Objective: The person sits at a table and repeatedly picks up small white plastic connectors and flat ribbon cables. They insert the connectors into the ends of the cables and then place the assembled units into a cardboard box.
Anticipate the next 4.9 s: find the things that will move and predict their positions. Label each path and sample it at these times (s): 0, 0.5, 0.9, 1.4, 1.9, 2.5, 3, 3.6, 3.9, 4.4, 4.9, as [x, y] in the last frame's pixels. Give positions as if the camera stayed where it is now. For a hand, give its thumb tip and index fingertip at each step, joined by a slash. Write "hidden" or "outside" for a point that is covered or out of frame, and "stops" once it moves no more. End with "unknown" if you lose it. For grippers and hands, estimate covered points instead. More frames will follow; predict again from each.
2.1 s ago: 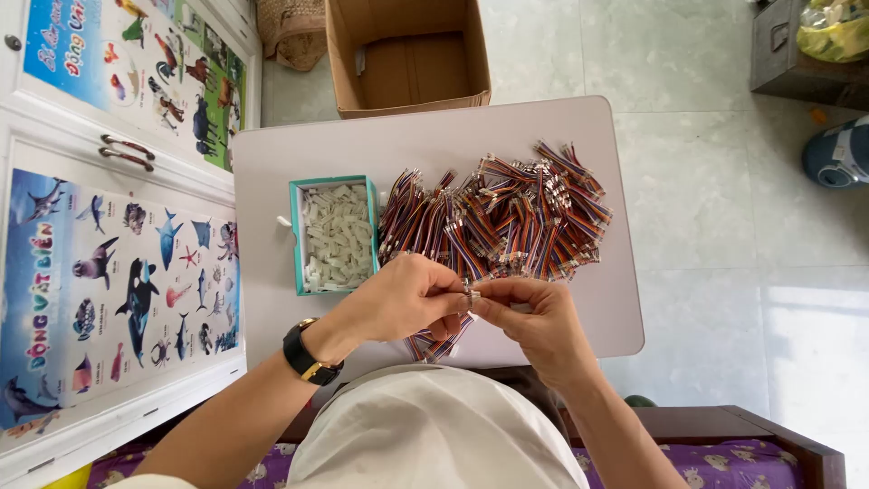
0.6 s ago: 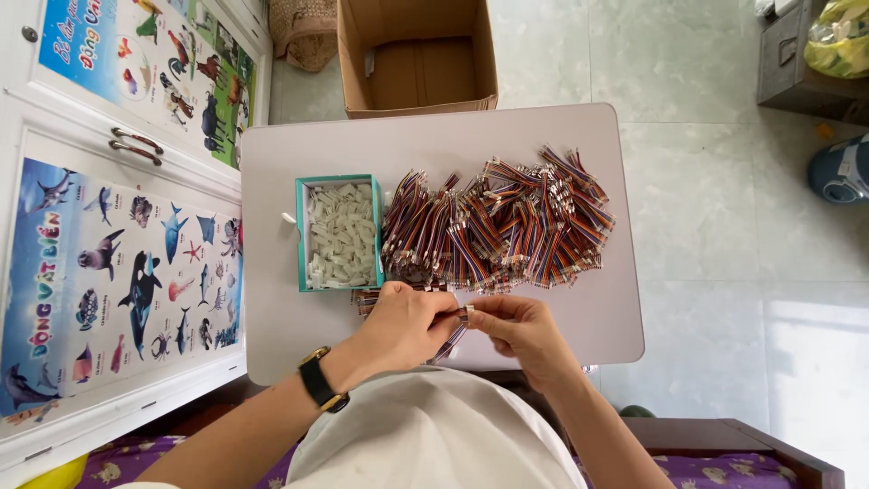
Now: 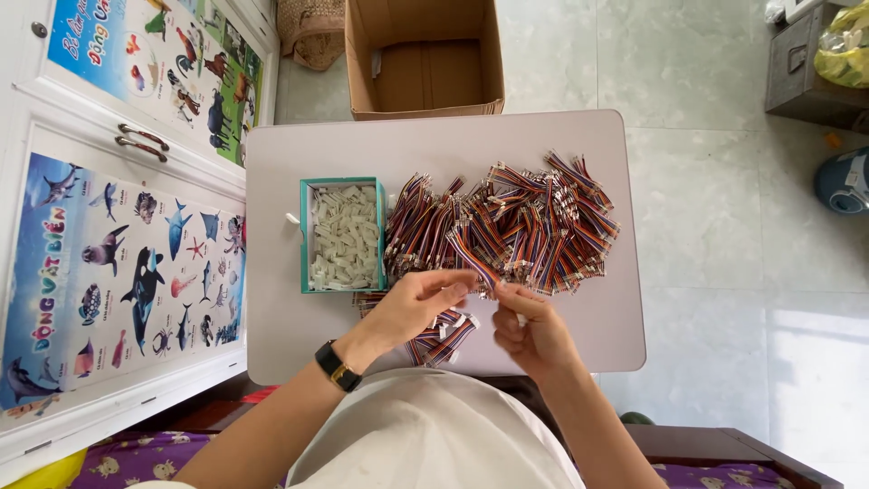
multicolored ribbon cable: [474, 261] [473, 260] [471, 290] [463, 320] [451, 329] [451, 330] [437, 330] [442, 326] [442, 323] [443, 327] [441, 333]
small white plastic connector: hidden hidden hidden hidden [492, 307] [496, 325] [493, 325] stops
left hand: [465, 290]/[480, 284] [480, 283]/[490, 285] [485, 284]/[500, 287] [487, 289]/[499, 299] [479, 315]/[489, 324] [482, 337]/[491, 350] [476, 329]/[475, 345] [479, 330]/[473, 345] [479, 326]/[474, 345] [478, 332]/[469, 343] [478, 337]/[470, 349]
right hand: [502, 287]/[497, 293] [474, 305]/[462, 306] [525, 267]/[502, 270] [500, 271]/[485, 275] [510, 299]/[494, 270] [502, 327]/[485, 313] [508, 327]/[492, 315] [508, 325]/[491, 310] [508, 327]/[491, 315] [506, 320]/[492, 307] [501, 330]/[490, 317]

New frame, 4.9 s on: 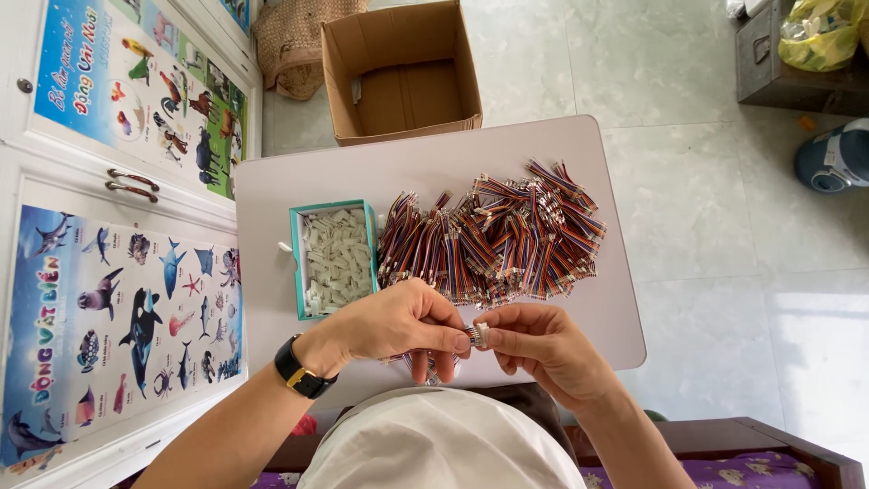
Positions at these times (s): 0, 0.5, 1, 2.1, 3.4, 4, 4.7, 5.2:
multicolored ribbon cable: [432, 348] [432, 347] [437, 337] [449, 324] [454, 325] [461, 312] hidden hidden
multicolored ribbon cable: hidden hidden hidden hidden hidden hidden [518, 253] [504, 293]
small white plastic connector: [479, 334] [476, 334] [476, 324] [467, 318] [472, 324] [481, 311] hidden hidden
left hand: [467, 350]/[461, 361] [458, 347]/[469, 351] [469, 337]/[469, 349] [457, 330]/[442, 354] [451, 317]/[448, 326] [462, 317]/[452, 322] [449, 325]/[449, 312] [493, 302]/[515, 299]
right hand: [492, 340]/[480, 327] [484, 335]/[480, 317] [483, 327]/[477, 311] [470, 328]/[462, 315] [476, 330]/[468, 317] [481, 311]/[477, 304] [508, 285]/[525, 288] [518, 318]/[500, 328]

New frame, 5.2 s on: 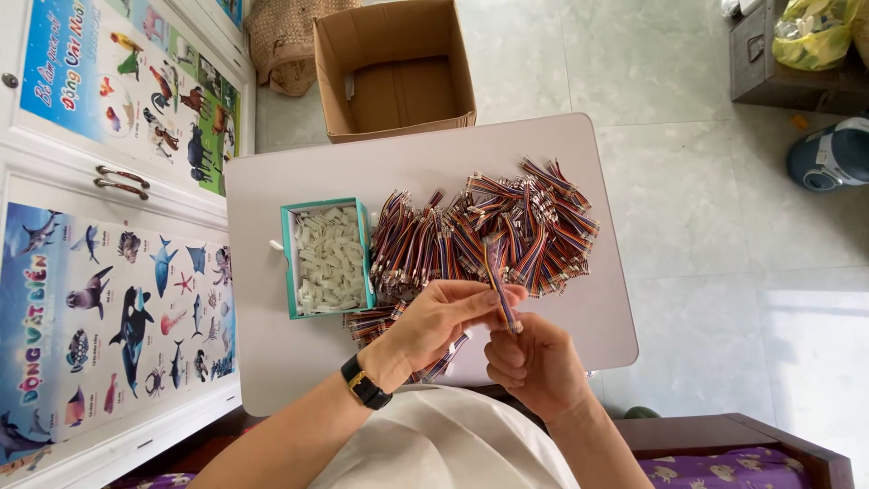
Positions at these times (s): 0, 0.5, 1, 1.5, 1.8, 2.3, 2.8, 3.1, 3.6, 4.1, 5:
multicolored ribbon cable: [501, 289] [472, 294] [462, 299] [473, 351] [469, 354] [455, 312] [451, 338] [451, 338] [429, 342] [429, 343] [441, 335]
small white plastic connector: hidden hidden hidden hidden hidden [508, 296] [490, 337] [492, 339] [488, 328] [487, 331] [486, 324]
left hand: [490, 298]/[512, 295] [479, 280]/[500, 275] [463, 283]/[485, 278] [492, 333]/[507, 340] [497, 328]/[508, 336] [469, 289]/[482, 293] [475, 351]/[475, 363] [481, 353]/[486, 361] [472, 335]/[468, 348] [471, 339]/[467, 351] [472, 338]/[478, 342]
right hand: [516, 315]/[497, 324] [483, 333]/[466, 341] [475, 342]/[461, 345] [502, 293]/[480, 315] [498, 285]/[484, 304] [520, 300]/[503, 265] [493, 337]/[483, 332] [498, 336]/[481, 325] [505, 328]/[488, 316] [502, 328]/[487, 315] [500, 322]/[491, 313]

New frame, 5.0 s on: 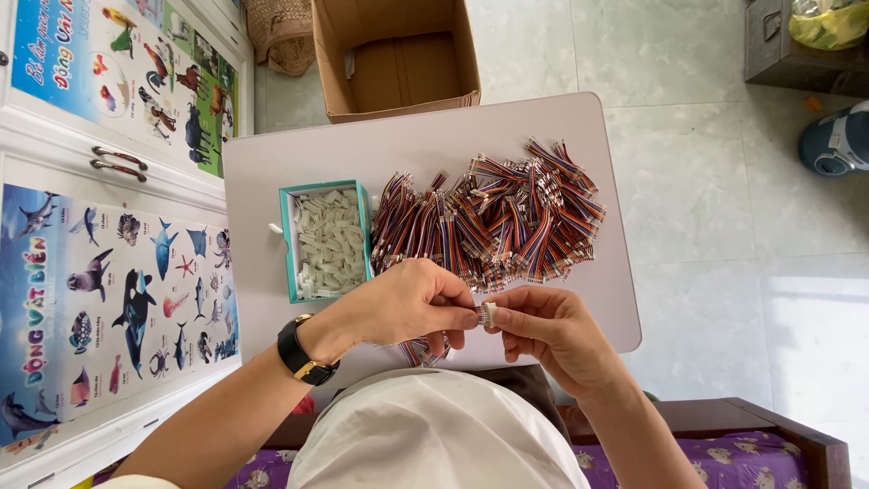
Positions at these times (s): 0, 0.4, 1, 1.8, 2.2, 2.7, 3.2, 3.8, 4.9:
multicolored ribbon cable: [441, 326] [445, 318] [457, 305] [461, 303] [461, 306] [459, 302] stops
small white plastic connector: [487, 315] [484, 312] [478, 304] stops
left hand: [473, 329]/[479, 333] [472, 325]/[470, 333] [472, 322]/[467, 334] [468, 307]/[462, 334] [462, 309]/[456, 338] [457, 301]/[447, 329] [457, 296]/[451, 300] [459, 305]/[453, 311] [462, 303]/[457, 310]
right hand: [501, 314]/[492, 304] [490, 310]/[484, 299] [480, 307]/[477, 296] [488, 299]/[481, 292] [480, 305]/[477, 295] [475, 299]/[471, 293] [485, 296]/[481, 288] [483, 300]/[477, 289] [477, 301]/[476, 291]

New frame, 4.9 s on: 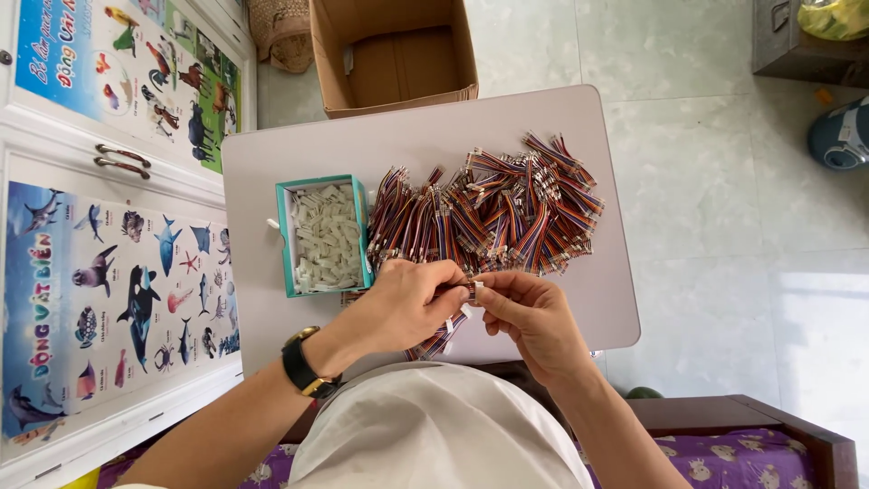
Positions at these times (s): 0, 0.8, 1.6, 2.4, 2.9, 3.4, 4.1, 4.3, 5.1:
multicolored ribbon cable: [455, 291] [430, 306] hidden hidden hidden hidden hidden hidden hidden
multicolored ribbon cable: hidden hidden [495, 257] [470, 317] [456, 309] [446, 300] [454, 324] [446, 321] [450, 313]
small white plastic connector: hidden hidden hidden hidden hidden [502, 278] [499, 321] [501, 313] [494, 306]
left hand: [462, 293]/[458, 300] [435, 311]/[434, 301] [502, 283]/[508, 288] [501, 297]/[505, 314] [486, 279]/[492, 287] [467, 295]/[480, 294] [485, 333]/[489, 337] [484, 325]/[484, 328] [479, 322]/[480, 325]
right hand: [478, 291]/[477, 281] [538, 267]/[534, 287] [498, 306]/[482, 314] [489, 263]/[480, 270] [495, 253]/[487, 270] [514, 288]/[499, 266] [505, 323]/[495, 307] [519, 311]/[507, 298] [504, 306]/[498, 293]

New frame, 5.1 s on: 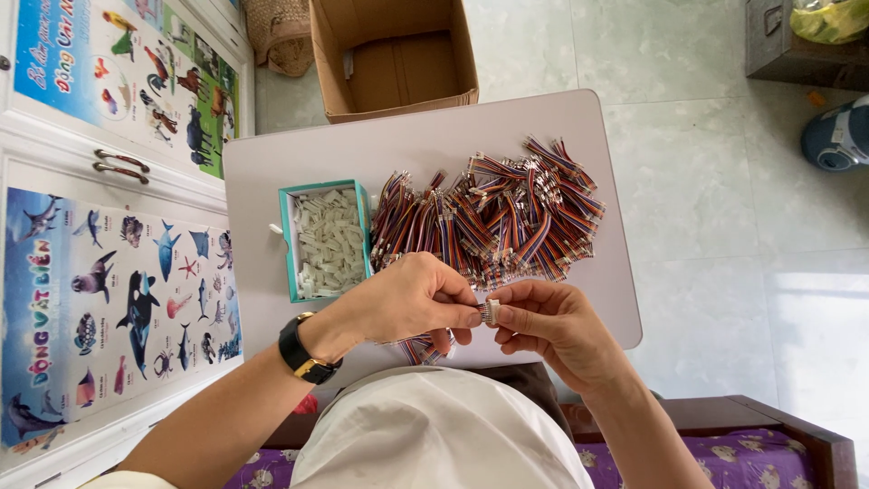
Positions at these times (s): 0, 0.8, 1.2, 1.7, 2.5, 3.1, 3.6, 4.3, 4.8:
multicolored ribbon cable: [448, 319] [444, 321] [451, 301] [445, 310] [456, 301] [461, 284] [466, 283] [446, 292] [422, 313]
small white plastic connector: [492, 312] [483, 304] [487, 298] [476, 307] [475, 299] [480, 281] [483, 279] [470, 290] [445, 301]
left hand: [477, 328]/[478, 332] [470, 301]/[478, 317] [461, 303]/[462, 322] [457, 309]/[457, 323] [458, 302]/[456, 323] [464, 295]/[462, 295] [465, 289]/[458, 293] [460, 304]/[458, 298] [435, 376]/[435, 298]
right hand: [501, 312]/[495, 299] [493, 299]/[489, 288] [491, 298]/[488, 285] [478, 306]/[475, 295] [476, 299]/[475, 291] [489, 283]/[482, 278] [491, 280]/[484, 275] [474, 294]/[471, 287] [454, 353]/[476, 312]

